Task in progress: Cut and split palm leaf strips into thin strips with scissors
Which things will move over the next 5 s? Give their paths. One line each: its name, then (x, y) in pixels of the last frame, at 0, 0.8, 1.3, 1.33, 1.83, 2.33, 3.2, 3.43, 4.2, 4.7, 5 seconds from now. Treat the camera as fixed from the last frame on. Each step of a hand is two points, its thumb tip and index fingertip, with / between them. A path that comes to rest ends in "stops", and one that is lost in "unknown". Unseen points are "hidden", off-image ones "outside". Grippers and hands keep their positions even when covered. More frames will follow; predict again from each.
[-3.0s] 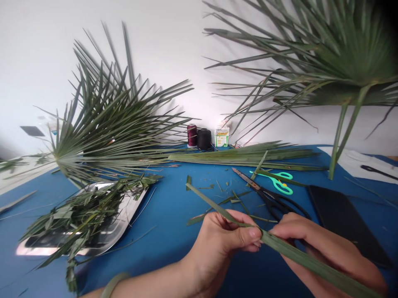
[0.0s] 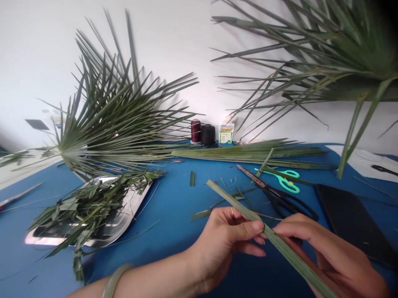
green palm leaf strip: (269, 233) (268, 232) (264, 232) (265, 232) (274, 238) (277, 240) (281, 245) (284, 249) (260, 226) (249, 214) (254, 218)
left hand: (269, 227)/(266, 230) (261, 217)/(264, 216) (264, 218)/(261, 222) (264, 219)/(260, 224) (269, 224)/(269, 230) (276, 231)/(277, 239) (274, 234)/(275, 249) (283, 242)/(284, 260) unknown
right hand: (280, 240)/(278, 245) (273, 236)/(273, 239) (271, 241)/(271, 251) (272, 241)/(272, 251) (278, 241)/(272, 245) (280, 237)/(275, 236) (284, 240)/(274, 239) (283, 238)/(274, 237) (276, 188)/(272, 190) (267, 216)/(264, 225) (261, 227)/(262, 239)

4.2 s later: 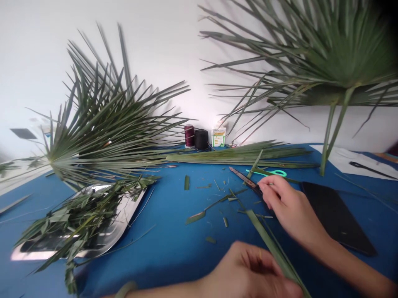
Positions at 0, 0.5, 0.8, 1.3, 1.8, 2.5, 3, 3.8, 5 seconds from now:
green palm leaf strip: (247, 223) (237, 213) (242, 216) (247, 213) (248, 219) (245, 214) (246, 222) (249, 220) (253, 228)
right hand: (262, 187)/(259, 190) (253, 213)/(252, 223) (249, 225)/(250, 236) (249, 222)/(255, 233) (246, 223)/(250, 235) (246, 226)/(241, 236) (245, 233)/(249, 238) (248, 227)/(246, 238) (250, 223)/(244, 224)

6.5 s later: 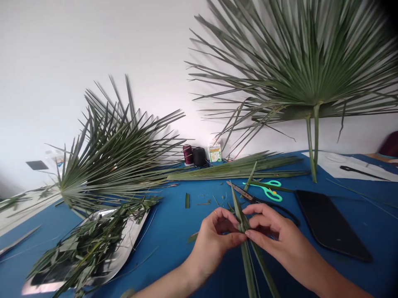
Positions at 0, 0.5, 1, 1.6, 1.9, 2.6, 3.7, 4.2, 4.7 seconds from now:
green palm leaf strip: (244, 232) (242, 235) (244, 234) (241, 236) (248, 230) (242, 200) (223, 197) (241, 206) (244, 202)
thin white wire: hidden hidden hidden hidden hidden (291, 259) (241, 223) (244, 229) (243, 221)
left hand: (253, 238)/(235, 225) (253, 238)/(240, 229) (242, 221)/(239, 224) (238, 223)/(233, 207) (236, 221)/(229, 222) (235, 220)/(233, 225) (224, 216)/(224, 211) (240, 228)/(240, 225) (238, 223)/(233, 223)
right hand: (246, 228)/(241, 216) (243, 231)/(236, 220) (245, 231)/(237, 220) (243, 234)/(239, 227) unknown

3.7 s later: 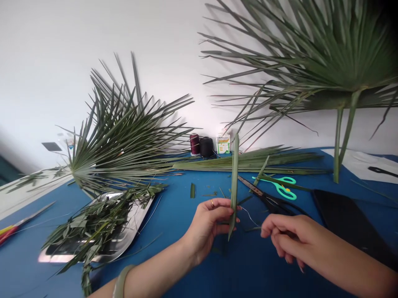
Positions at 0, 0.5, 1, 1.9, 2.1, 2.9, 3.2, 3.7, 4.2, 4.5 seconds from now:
green palm leaf strip: (234, 190) (255, 202) (259, 199) (277, 206) (278, 206) (269, 206) (270, 206) (268, 206) (265, 208) (263, 210)
thin white wire: (251, 219) (257, 227) (256, 219) hidden hidden hidden hidden hidden hidden hidden
left hand: (234, 211)/(235, 206) (254, 226)/(254, 223) (251, 220)/(245, 219) (260, 230)/(253, 227) (260, 229)/(255, 231) (253, 230)/(254, 226) (259, 230)/(253, 229) (261, 231)/(252, 231) (262, 235)/(252, 237) (259, 238)/(251, 240)
right hand: (274, 239)/(262, 244) (256, 226)/(258, 240) (265, 222)/(259, 226) (258, 223)/(262, 239) (262, 227)/(272, 250) (268, 229)/(263, 238) (274, 229)/(263, 238) (273, 236)/(265, 244) (269, 249)/(263, 248) (266, 255)/(259, 246)

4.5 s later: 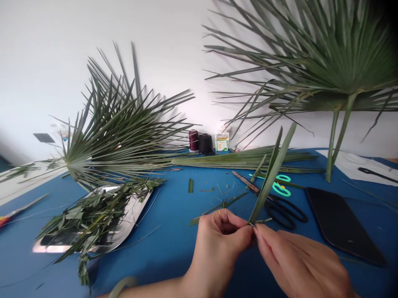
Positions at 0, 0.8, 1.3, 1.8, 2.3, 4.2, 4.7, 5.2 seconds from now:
green palm leaf strip: (260, 203) (270, 203) (267, 203) (261, 204) (255, 205) (259, 227) stops
left hand: (256, 228)/(248, 230) (251, 220)/(247, 222) (253, 223)/(249, 226) (256, 224)/(249, 226) (247, 226)/(255, 232) (260, 223)/(258, 225) (262, 227)/(260, 233) (260, 224)/(259, 231)
right hand: (261, 244)/(256, 235) (263, 228)/(253, 230) (263, 231)/(256, 234) (263, 229)/(255, 231) (262, 236)/(255, 238) unknown

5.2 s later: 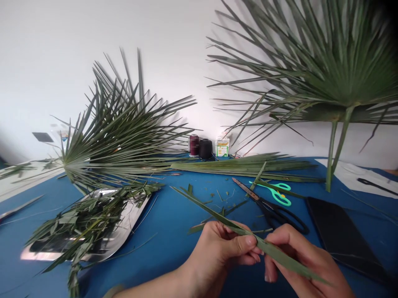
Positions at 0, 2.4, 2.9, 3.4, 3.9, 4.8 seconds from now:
green palm leaf strip: (259, 242) (258, 245) (260, 249) (253, 241) stops
left hand: (262, 237)/(262, 245) (259, 242)/(257, 246) (266, 255)/(267, 258) (255, 241)/(249, 236) (260, 251)/(254, 253) (265, 258)/(255, 253)

